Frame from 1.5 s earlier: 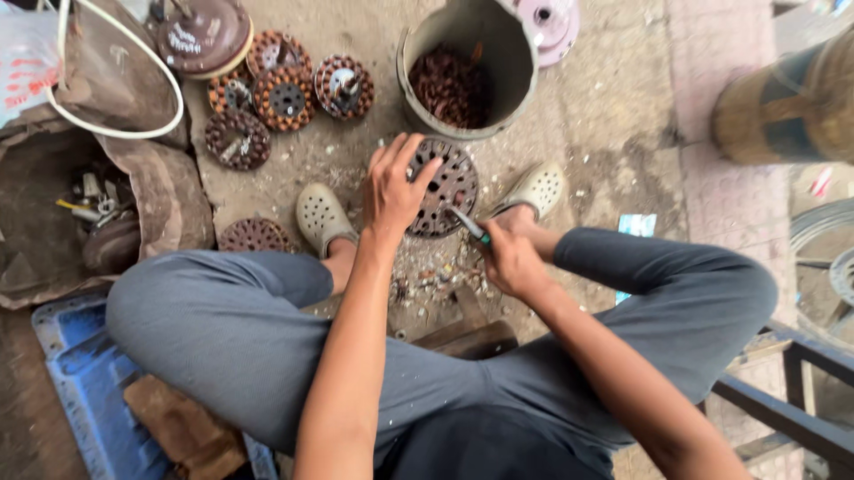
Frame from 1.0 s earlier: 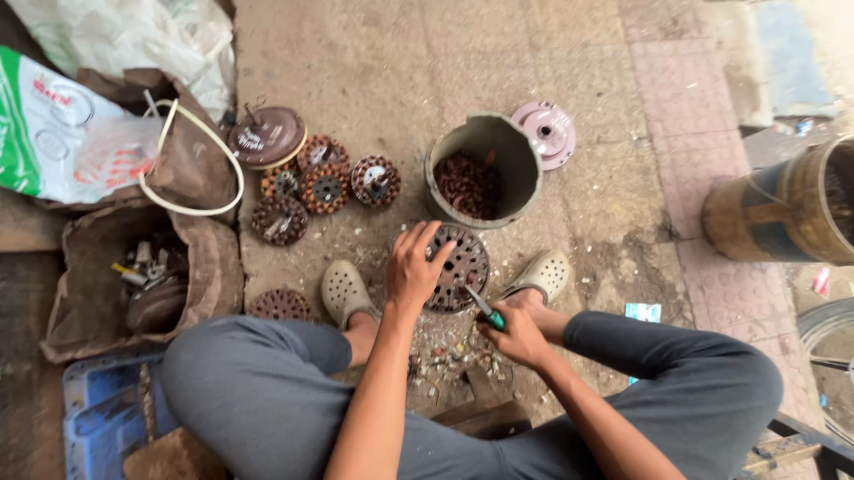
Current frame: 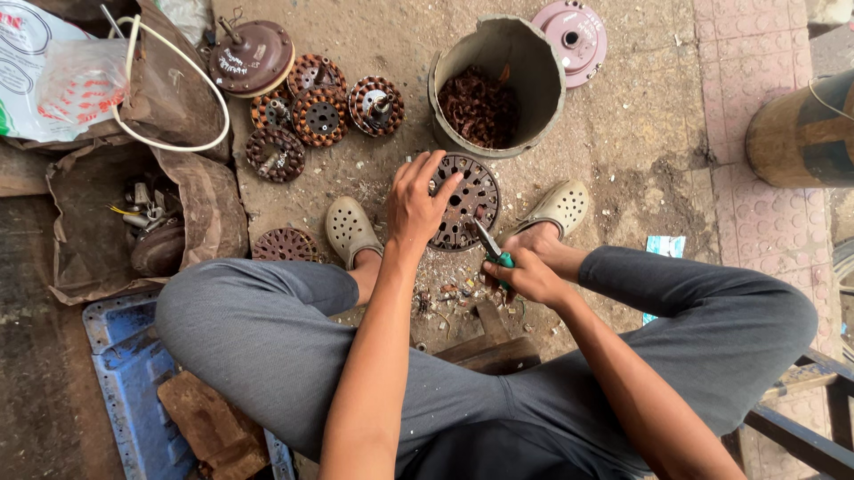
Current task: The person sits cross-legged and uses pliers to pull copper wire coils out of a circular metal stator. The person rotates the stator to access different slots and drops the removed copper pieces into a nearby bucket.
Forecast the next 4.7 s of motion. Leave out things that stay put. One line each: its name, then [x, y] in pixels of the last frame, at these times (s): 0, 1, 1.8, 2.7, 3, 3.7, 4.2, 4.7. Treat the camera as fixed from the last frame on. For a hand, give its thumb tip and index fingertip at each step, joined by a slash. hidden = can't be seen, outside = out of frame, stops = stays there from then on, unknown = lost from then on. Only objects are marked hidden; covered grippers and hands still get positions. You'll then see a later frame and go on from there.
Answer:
green-handled pliers: [495, 251] [523, 217] [518, 230] [514, 230] [483, 257] [494, 222] [503, 227] [497, 235]
left hand: [461, 176]/[441, 152] [454, 177]/[436, 151] [459, 173]/[438, 148] [453, 171]/[441, 149] [439, 171]/[430, 147] [455, 167]/[441, 146] [448, 162]/[439, 142] [443, 164]/[432, 151]
right hand: [489, 265]/[493, 274] [519, 236]/[516, 225] [508, 244]/[539, 247] [505, 247]/[513, 259] [471, 254]/[461, 269] [498, 239]/[506, 230] [512, 249]/[501, 231] [490, 250]/[487, 270]

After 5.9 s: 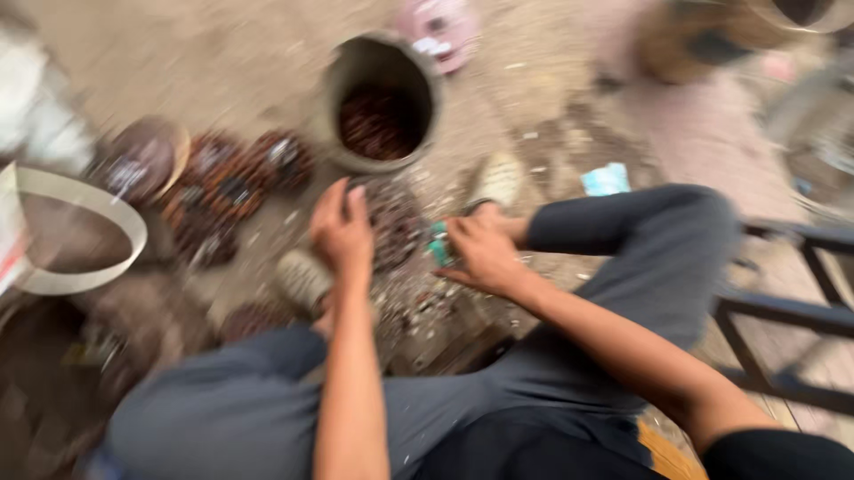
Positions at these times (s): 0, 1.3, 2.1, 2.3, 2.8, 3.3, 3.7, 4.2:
green-handled pliers: [439, 245] [440, 163] [448, 216] [442, 222] [435, 207] [445, 208] [443, 210] [446, 188]
left hand: [355, 193]/[341, 184] [365, 187]/[350, 178] [370, 180]/[353, 171] [372, 179]/[356, 170] [370, 181]/[350, 168] [378, 183]/[360, 167] [379, 186]/[360, 171] [370, 189]/[354, 173]
right hand: [443, 272]/[451, 221] [453, 181]/[446, 159] [467, 234]/[449, 200] [458, 234]/[433, 205] [447, 240]/[409, 210] [450, 240]/[426, 209] [449, 245]/[425, 211] [429, 227]/[435, 221]

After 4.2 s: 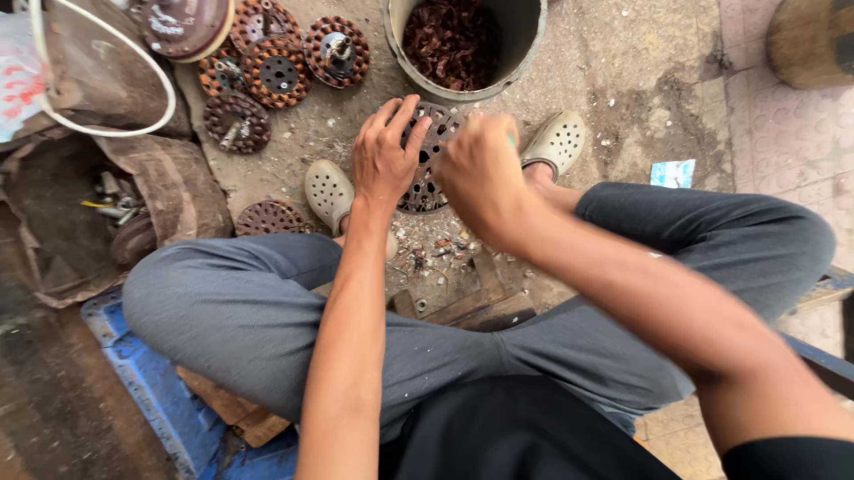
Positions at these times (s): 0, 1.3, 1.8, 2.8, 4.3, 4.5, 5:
green-handled pliers: [511, 139] [486, 183] [489, 198] [470, 203] [480, 179] [488, 180] [491, 147]
round slotted metal stator: [424, 157] [425, 158] [427, 151] [433, 183] stops
left hand: [426, 115]/[412, 92] [424, 116]/[418, 96] [421, 104]/[374, 69] [391, 172]/[380, 176] [396, 159]/[377, 163] stops
right hand: [479, 176]/[486, 171] [500, 212]/[474, 173] [490, 233]/[487, 175] [478, 194]/[464, 200] [497, 217]/[466, 171] [507, 220]/[471, 173] [479, 193]/[484, 184]

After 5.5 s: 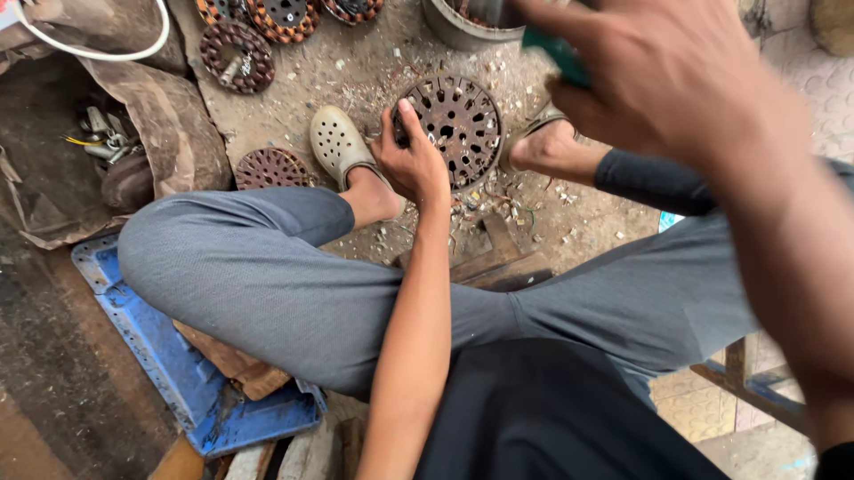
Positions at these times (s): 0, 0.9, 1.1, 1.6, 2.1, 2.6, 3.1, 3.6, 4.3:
green-handled pliers: [540, 33] [541, 137] [512, 151] [500, 138] [483, 162] [490, 154] [498, 113] [568, 136] [541, 180]
left hand: [407, 106]/[390, 110] [406, 90]/[390, 92] [411, 87]/[388, 89] [414, 90]/[392, 92] [409, 104]/[394, 105] [407, 103]/[393, 106] [410, 99]/[391, 102] [401, 97]/[392, 95] [404, 85]/[388, 90]
right hand: [555, 95]/[538, 34] [537, 180]/[547, 101] [531, 185]/[496, 126] [491, 151]/[483, 116] [469, 181]/[489, 125] [488, 148]/[487, 113] [506, 88]/[484, 99] [537, 153]/[584, 89] [535, 217]/[531, 150]

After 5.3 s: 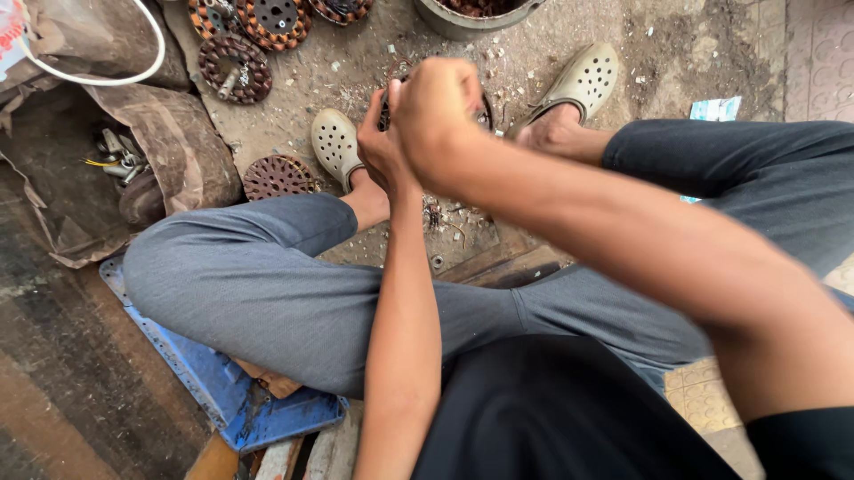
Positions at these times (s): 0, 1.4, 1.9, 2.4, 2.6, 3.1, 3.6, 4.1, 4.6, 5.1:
green-handled pliers: hidden [512, 157] [521, 155] [531, 154] [526, 149] [506, 145] [486, 141] [502, 132] [520, 122] [479, 196]
left hand: [397, 85]/[385, 88] [403, 82]/[391, 84] [393, 80]/[381, 84] [399, 83]/[389, 82] [399, 81]/[386, 82] [404, 80]/[390, 81] [409, 78]/[394, 77] [411, 80]/[392, 81] [417, 73]/[396, 75] [408, 80]/[390, 82]
right hand: [449, 134]/[442, 90] [528, 195]/[494, 148] [500, 156]/[501, 153] [557, 177]/[517, 158] [562, 164]/[506, 150] [526, 120]/[563, 141] [515, 144]/[558, 133] [521, 133]/[552, 132] [560, 144]/[496, 132] [481, 223]/[476, 175]

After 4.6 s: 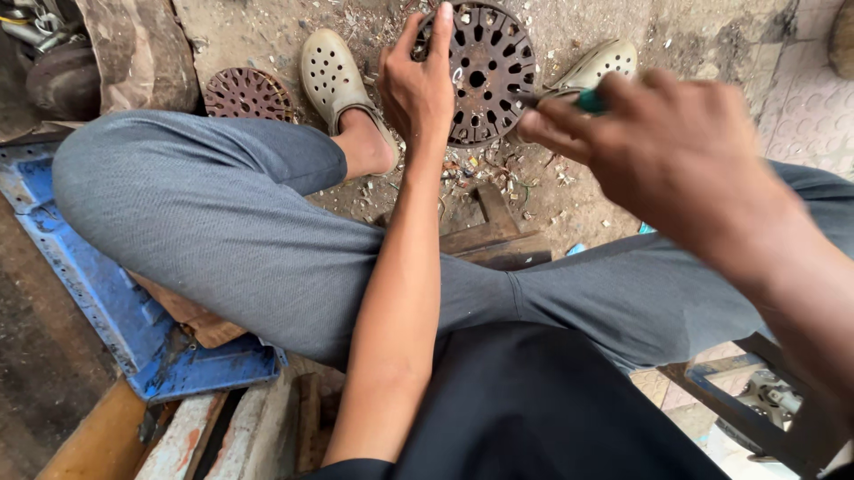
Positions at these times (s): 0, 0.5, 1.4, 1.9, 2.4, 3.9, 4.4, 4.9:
green-handled pliers: [567, 99] [488, 169] [567, 132] [504, 155] [480, 171] [518, 108] [527, 111] [487, 145]
round slotted metal stator: [475, 76] [466, 79] [457, 70] [455, 73] [452, 70] [460, 68] [453, 70] [451, 69]
left hand: [450, 15]/[418, 12] [436, 20]/[408, 18] [409, 17]/[402, 16] [342, 37]/[389, 13] [316, 51]/[366, 25] [380, 35]/[386, 34] [378, 38]/[373, 45] [387, 40]/[378, 18]
right hand: [602, 132]/[537, 102] [486, 198]/[486, 146] [544, 166]/[594, 105] [498, 189]/[494, 118] [476, 202]/[472, 136] [509, 142]/[520, 73] [517, 146]/[530, 76] [480, 169]/[473, 107]

